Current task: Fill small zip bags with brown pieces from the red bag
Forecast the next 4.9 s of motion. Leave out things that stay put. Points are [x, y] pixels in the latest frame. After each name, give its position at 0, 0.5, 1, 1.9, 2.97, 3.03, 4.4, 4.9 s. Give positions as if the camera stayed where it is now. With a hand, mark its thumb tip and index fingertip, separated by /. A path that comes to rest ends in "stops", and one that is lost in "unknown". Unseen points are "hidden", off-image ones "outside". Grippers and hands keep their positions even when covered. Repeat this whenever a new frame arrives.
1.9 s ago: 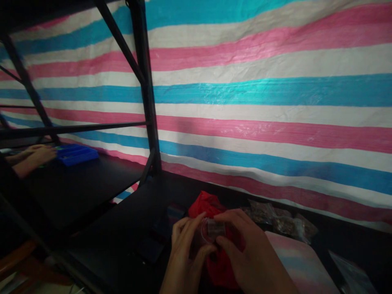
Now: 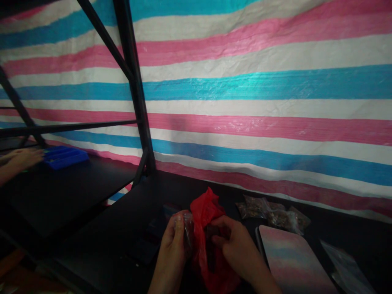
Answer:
small clear scoop cup: [214, 232] [216, 223] [204, 219] [215, 248] [213, 234] stops
small clear zip bag: [186, 229] [182, 224] [195, 232] [180, 250] [176, 227] [192, 234] [307, 264] [307, 264]
left hand: [185, 211]/[191, 213] [189, 218]/[183, 208] [200, 234]/[196, 212] [190, 232]/[191, 241] [174, 225]/[176, 203] [189, 227]/[186, 204] [256, 256]/[265, 252] unknown
right hand: [216, 240]/[207, 229] [217, 227]/[214, 221] [215, 222]/[194, 218] [228, 258]/[210, 246] [207, 245]/[198, 230] [202, 254]/[194, 239] [356, 234]/[335, 229] [319, 229]/[310, 235]

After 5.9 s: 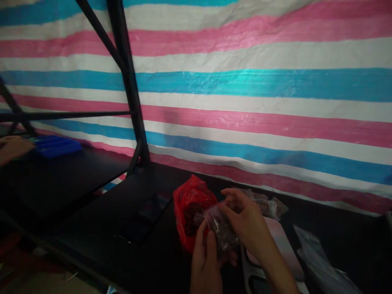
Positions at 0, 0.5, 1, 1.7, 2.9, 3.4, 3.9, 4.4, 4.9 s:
small clear zip bag: [220, 230] [200, 232] [195, 230] [201, 229] [262, 232] [262, 231] [263, 232] [262, 232] [239, 232]
left hand: [213, 225]/[210, 217] [196, 226]/[193, 225] unknown
right hand: [221, 204]/[219, 193] [193, 205]/[195, 197] [191, 206]/[193, 198] [196, 210]/[193, 208] [284, 226]/[277, 224] [300, 216]/[288, 212] [287, 221]/[278, 222] [281, 226]/[277, 229] [243, 206]/[239, 200]

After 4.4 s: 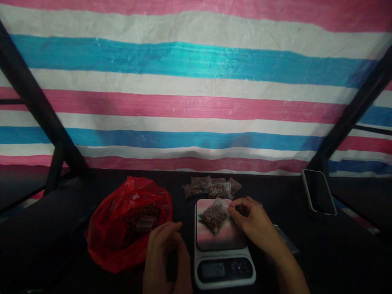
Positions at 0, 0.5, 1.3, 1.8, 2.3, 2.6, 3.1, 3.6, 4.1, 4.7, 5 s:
small clear zip bag: [216, 216] [187, 226] [144, 235] [163, 220] [216, 222] [216, 222] [216, 222] [217, 222] [187, 232] [170, 229] [168, 229]
left hand: [179, 238]/[181, 225] [169, 229]/[170, 215] [124, 235]/[129, 231] [128, 237]/[139, 212] [157, 237]/[157, 222] [158, 241]/[159, 228] [170, 234]/[166, 222] [170, 232]/[163, 221] [180, 221]/[186, 219] [162, 216]/[171, 216] [159, 216]/[169, 217]
right hand: [230, 206]/[228, 210] [183, 199]/[184, 193] [121, 210]/[125, 214] [158, 207]/[166, 207] [232, 196]/[230, 197] [242, 195]/[236, 197] [238, 200]/[232, 202] [226, 205]/[225, 209] [189, 217]/[188, 210] [167, 214]/[168, 200] [165, 212]/[166, 201]

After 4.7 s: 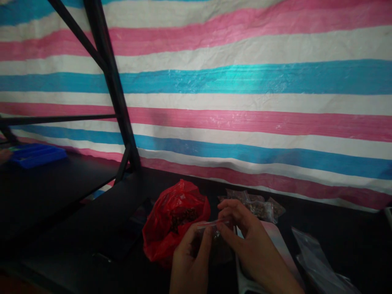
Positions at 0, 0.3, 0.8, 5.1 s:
red plastic bag: [175, 221] [175, 221] [175, 221] [169, 227]
left hand: [213, 225]/[217, 226] [212, 225]/[215, 227] [215, 225]/[217, 228] [136, 249]/[149, 249]
right hand: [218, 224]/[217, 210] [216, 222]/[215, 210] [218, 224]/[217, 209] [195, 227]/[182, 215]

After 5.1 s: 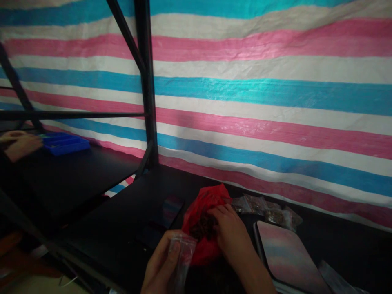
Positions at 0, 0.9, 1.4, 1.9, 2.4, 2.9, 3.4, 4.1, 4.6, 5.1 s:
small clear scoop cup: hidden [207, 224] [215, 212] [212, 221] [220, 233] [232, 199] [233, 214] hidden hidden [228, 238]
small clear zip bag: [182, 257] [176, 237] [186, 227] [199, 232] [212, 242] [195, 231] [221, 248] [216, 238] [206, 238] [211, 233]
red plastic bag: [206, 223] [210, 222] [218, 230] [218, 230] [218, 230] [218, 230] [212, 228] [236, 237] stops
left hand: [182, 239]/[185, 241] [189, 236]/[183, 223] [187, 222]/[185, 212] [199, 237]/[198, 215] [215, 239]/[212, 218] [189, 232]/[192, 215] [215, 245]/[219, 234] [202, 232]/[202, 212] [200, 232]/[200, 222] [208, 228]/[211, 218]
right hand: [220, 227]/[206, 214] [212, 233]/[198, 219] [216, 220]/[209, 208] [215, 233]/[200, 225] [233, 240]/[201, 232] [230, 202]/[223, 190] [229, 217]/[221, 207] unknown

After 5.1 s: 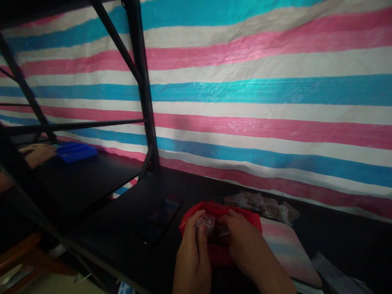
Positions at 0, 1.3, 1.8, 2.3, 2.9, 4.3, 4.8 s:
small clear scoop cup: [223, 232] [218, 217] [219, 215] [217, 214] [218, 224] [226, 233] [218, 236]
small clear zip bag: [205, 226] [200, 218] [211, 220] [211, 222] [188, 223] [187, 236] [184, 240]
left hand: [200, 222]/[205, 213] [197, 212]/[201, 206] [210, 222]/[211, 207] [214, 222]/[210, 204] [194, 214]/[191, 208] [190, 229]/[184, 220] [179, 229]/[183, 222]
right hand: [235, 237]/[217, 226] [219, 224]/[211, 213] [222, 223]/[211, 208] [225, 218]/[204, 211] [224, 230]/[212, 221] [237, 244]/[220, 234] [232, 245]/[215, 234]

